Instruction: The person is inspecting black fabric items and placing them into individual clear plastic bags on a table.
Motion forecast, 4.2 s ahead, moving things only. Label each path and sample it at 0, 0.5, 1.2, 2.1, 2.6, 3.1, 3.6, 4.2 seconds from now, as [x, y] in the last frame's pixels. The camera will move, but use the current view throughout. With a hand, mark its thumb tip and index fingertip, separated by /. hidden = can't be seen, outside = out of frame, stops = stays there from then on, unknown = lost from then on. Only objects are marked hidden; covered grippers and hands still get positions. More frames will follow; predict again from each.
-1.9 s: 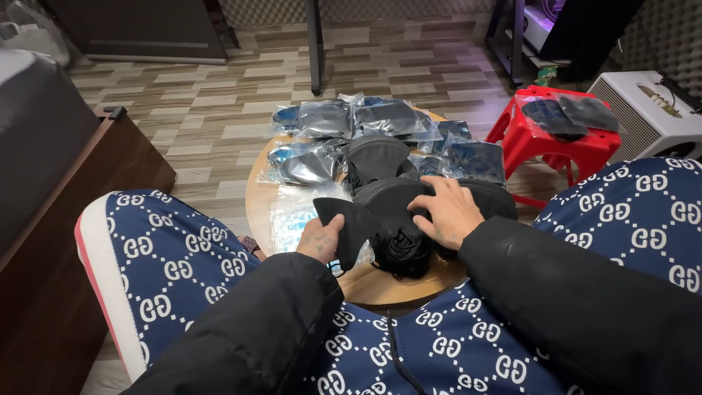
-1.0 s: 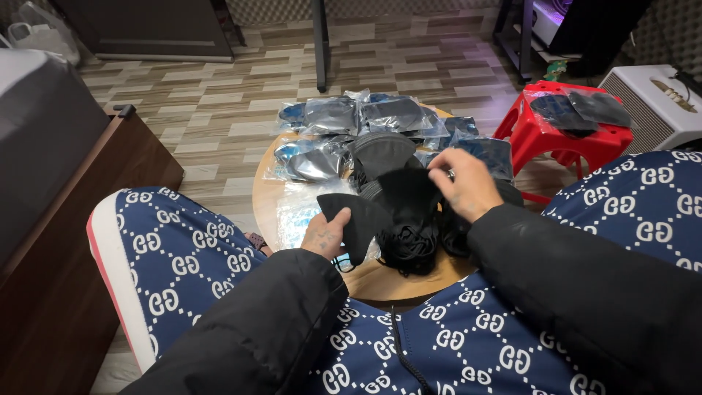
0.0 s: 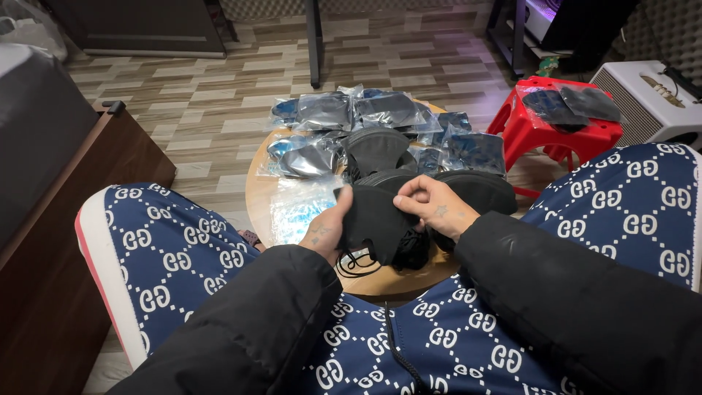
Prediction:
bunch of black face masks: [365, 219] [378, 215] [342, 215] [339, 207] [366, 218] [375, 219] [378, 216] [348, 217]
black face mask: hidden hidden [395, 199] [417, 197] [379, 218] [378, 219] hidden hidden
left hand: [349, 184]/[352, 205] [339, 182]/[355, 173] [332, 200]/[324, 211] [329, 192]/[326, 205] [365, 197]/[366, 211] [352, 186]/[358, 203] [332, 174]/[356, 173] [339, 199]/[330, 211]
right hand: [398, 203]/[402, 196] [396, 197]/[391, 204] [413, 203]/[412, 198] [437, 178]/[434, 170] [402, 202]/[404, 201] [399, 195]/[394, 196] [397, 192]/[390, 200] [408, 209]/[409, 204]

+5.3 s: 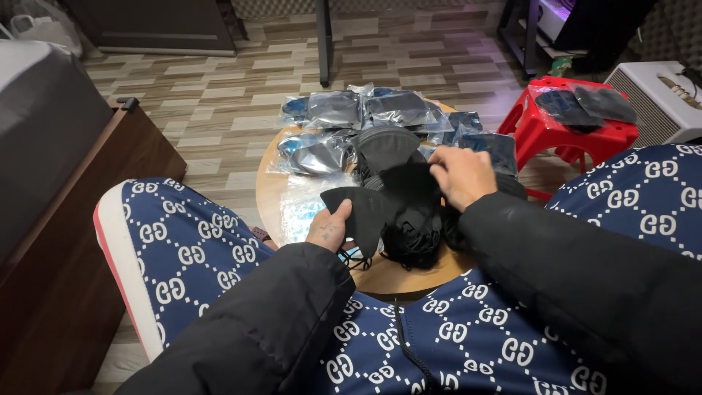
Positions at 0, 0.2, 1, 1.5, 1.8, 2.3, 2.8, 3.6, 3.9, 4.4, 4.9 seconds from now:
bunch of black face masks: [360, 215] [349, 207] [378, 215] [387, 213] [390, 214] [356, 213] [361, 214] [360, 201] [372, 211] [386, 215] [389, 213]
black face mask: [411, 190] [423, 179] [388, 214] hidden hidden hidden hidden hidden hidden hidden hidden
black face mask: hidden hidden hidden hidden hidden [401, 195] [405, 198] [381, 221] [383, 211] [389, 214] hidden
left hand: [351, 197]/[343, 208] [342, 190]/[333, 204] [348, 168]/[361, 194] [345, 174]/[365, 167] [352, 173]/[373, 174] [348, 194]/[340, 205] [352, 196]/[346, 206] [355, 192]/[350, 202] [374, 195]/[370, 205] [364, 183]/[363, 201] [346, 175]/[365, 171]
right hand: [432, 169]/[434, 165] [448, 159]/[445, 155] [410, 201]/[414, 194] [408, 190]/[400, 196] [408, 190]/[401, 197] [413, 207]/[412, 204] [421, 198]/[422, 181] [403, 202]/[397, 199] [405, 198]/[409, 195] [407, 191]/[402, 195] [403, 185]/[396, 198]

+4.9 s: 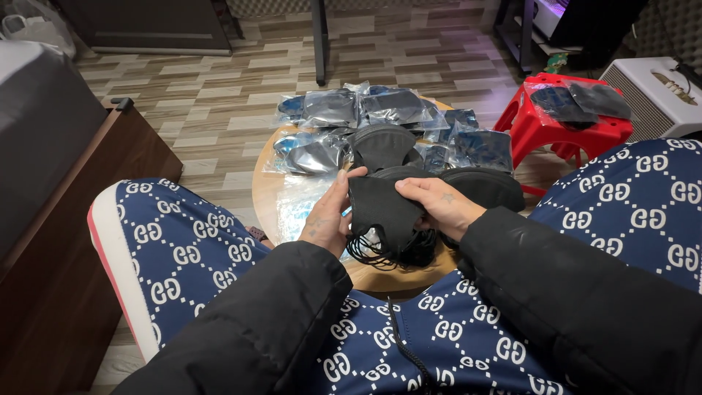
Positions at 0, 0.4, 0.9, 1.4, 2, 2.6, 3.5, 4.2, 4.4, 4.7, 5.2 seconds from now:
bunch of black face masks: [384, 211] [368, 213] [355, 214] [348, 204] [367, 210] [381, 212] [357, 212] [356, 213] [356, 212] [346, 204] [366, 208]
black face mask: hidden hidden [399, 195] [411, 178] [379, 210] [382, 212] hidden hidden hidden hidden hidden
black face mask: hidden hidden hidden hidden hidden hidden [396, 194] [396, 194] [399, 194] [420, 187] [380, 210]
left hand: [340, 174]/[360, 169] [354, 199]/[347, 206] [344, 199]/[338, 207] [339, 191]/[330, 200] [364, 192]/[361, 198] [351, 175]/[359, 192] [345, 198]/[337, 208] [348, 199]/[340, 207] [347, 197]/[339, 205] [334, 191]/[327, 200] [364, 191]/[357, 199]
right hand: [398, 183]/[391, 196] [400, 192]/[401, 192] [418, 201]/[423, 172] [435, 162]/[435, 157] [403, 196]/[409, 193] [398, 185]/[396, 194] [403, 198]/[403, 199] [413, 199]/[418, 186] [420, 189]/[418, 175] [442, 165]/[442, 161] [406, 195]/[407, 190]

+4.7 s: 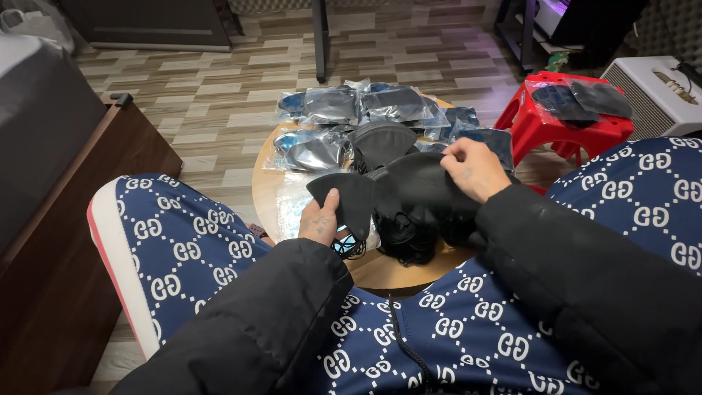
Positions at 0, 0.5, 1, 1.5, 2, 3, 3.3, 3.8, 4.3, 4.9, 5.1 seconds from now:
bunch of black face masks: [348, 200] [368, 204] [379, 208] [386, 205] [378, 210] [354, 205] [337, 196] [366, 205] [381, 209] [388, 208] [388, 208]
black face mask: [422, 183] [382, 206] [384, 207] hidden hidden hidden hidden hidden hidden hidden hidden
black face mask: hidden hidden hidden hidden hidden [399, 190] [408, 182] [377, 205] [383, 207] hidden hidden
left hand: [336, 187]/[330, 196] [366, 187]/[360, 195] [352, 178]/[352, 197] [345, 165]/[365, 159] [368, 194]/[364, 203] [344, 191]/[335, 199] [324, 183]/[315, 192] [358, 190]/[354, 195] [359, 177]/[358, 191] [346, 171]/[364, 165] [345, 170]/[368, 172]
right hand: [445, 161]/[444, 158] [409, 191]/[410, 187] [408, 192]/[413, 184] [404, 183]/[399, 196] [402, 187]/[398, 193] [420, 191]/[417, 182] [437, 165]/[434, 156] [403, 194]/[406, 189] [403, 188]/[410, 181] [400, 182]/[395, 196] [401, 182]/[395, 192]

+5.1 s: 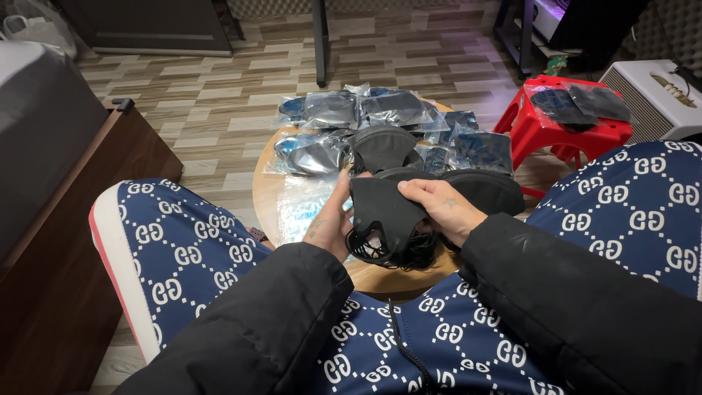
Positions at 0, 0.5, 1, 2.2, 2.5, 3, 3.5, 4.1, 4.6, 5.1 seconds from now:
bunch of black face masks: [387, 212] [348, 207] [354, 208] [368, 209] [378, 212] [383, 211] [384, 213] [356, 208] [357, 208] [344, 199]
black face mask: hidden [397, 193] [397, 193] [379, 208] [382, 210] hidden hidden hidden hidden hidden
black face mask: hidden hidden hidden hidden hidden hidden hidden [397, 190] [397, 190] [420, 189]
left hand: [345, 174]/[367, 175] [332, 195]/[324, 200] [340, 197]/[330, 202] [361, 192]/[356, 195] [353, 171]/[352, 194] [341, 173]/[359, 168] [380, 195]/[376, 205] [347, 198]/[339, 205] [348, 198]/[340, 205] [332, 191]/[326, 198]
right hand: [400, 185]/[394, 195] [410, 212]/[414, 202] [409, 211]/[412, 199] [406, 197]/[411, 196] [408, 196]/[412, 192] [398, 186]/[393, 198] [395, 185]/[393, 195] [407, 211]/[407, 205] [410, 205]/[413, 192] [447, 173]/[446, 167]

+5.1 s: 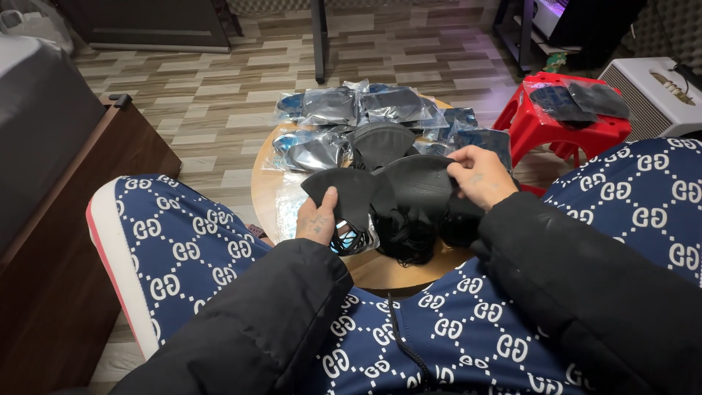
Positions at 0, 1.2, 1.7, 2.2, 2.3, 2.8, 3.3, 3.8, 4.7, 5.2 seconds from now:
bunch of black face masks: [344, 195] [381, 206] [384, 207] [377, 211] [358, 209] [354, 207] [354, 206] [343, 199] [381, 208] [383, 206]
black face mask: [420, 185] [384, 205] hidden hidden hidden hidden hidden hidden hidden hidden
black face mask: hidden hidden hidden hidden hidden [396, 188] [396, 188] [415, 183] [384, 205] hidden
left hand: [333, 187]/[326, 194] [360, 174]/[363, 189] [340, 168]/[364, 165] [362, 195]/[358, 203] [342, 195]/[334, 203] [340, 193]/[329, 200] [338, 193]/[325, 200] [328, 187]/[316, 194] [362, 180]/[362, 191] [342, 168]/[360, 161]
right hand: [448, 169]/[447, 163] [400, 184]/[398, 192] [404, 180]/[396, 199] [399, 184]/[401, 195] [407, 197]/[407, 197] [410, 210]/[406, 200] [410, 198]/[414, 190] [445, 165]/[442, 156] [404, 186]/[409, 178] [399, 178]/[396, 195]

